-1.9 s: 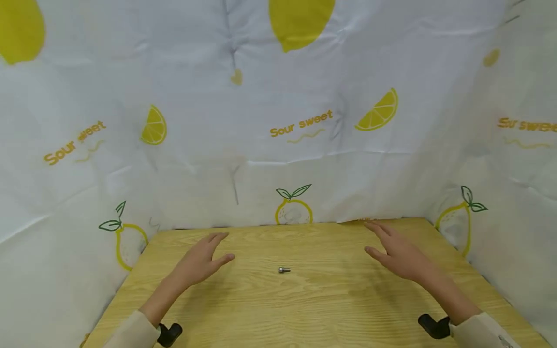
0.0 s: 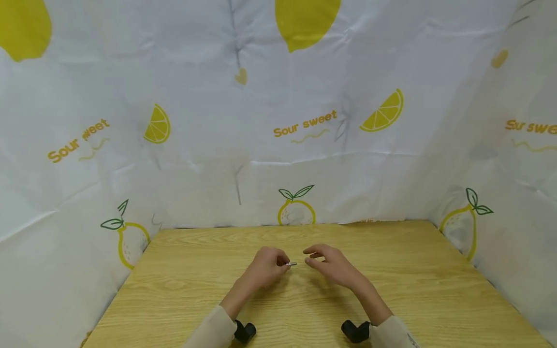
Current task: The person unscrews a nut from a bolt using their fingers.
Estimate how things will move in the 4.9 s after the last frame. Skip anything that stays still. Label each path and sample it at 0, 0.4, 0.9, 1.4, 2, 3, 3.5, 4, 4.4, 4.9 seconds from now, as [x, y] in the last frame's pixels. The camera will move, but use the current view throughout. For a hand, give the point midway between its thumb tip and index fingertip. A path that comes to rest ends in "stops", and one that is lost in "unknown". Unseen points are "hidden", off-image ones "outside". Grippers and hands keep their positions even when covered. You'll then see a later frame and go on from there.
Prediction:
silver metal bolt: [292, 264] [293, 256] [293, 252] [295, 250] stops
small silver nut: [288, 265] [291, 257] [294, 252] [296, 250] stops
left hand: [297, 268] [299, 259] [301, 253] stops
right hand: [310, 256] [304, 251] [301, 251] [303, 250] stops

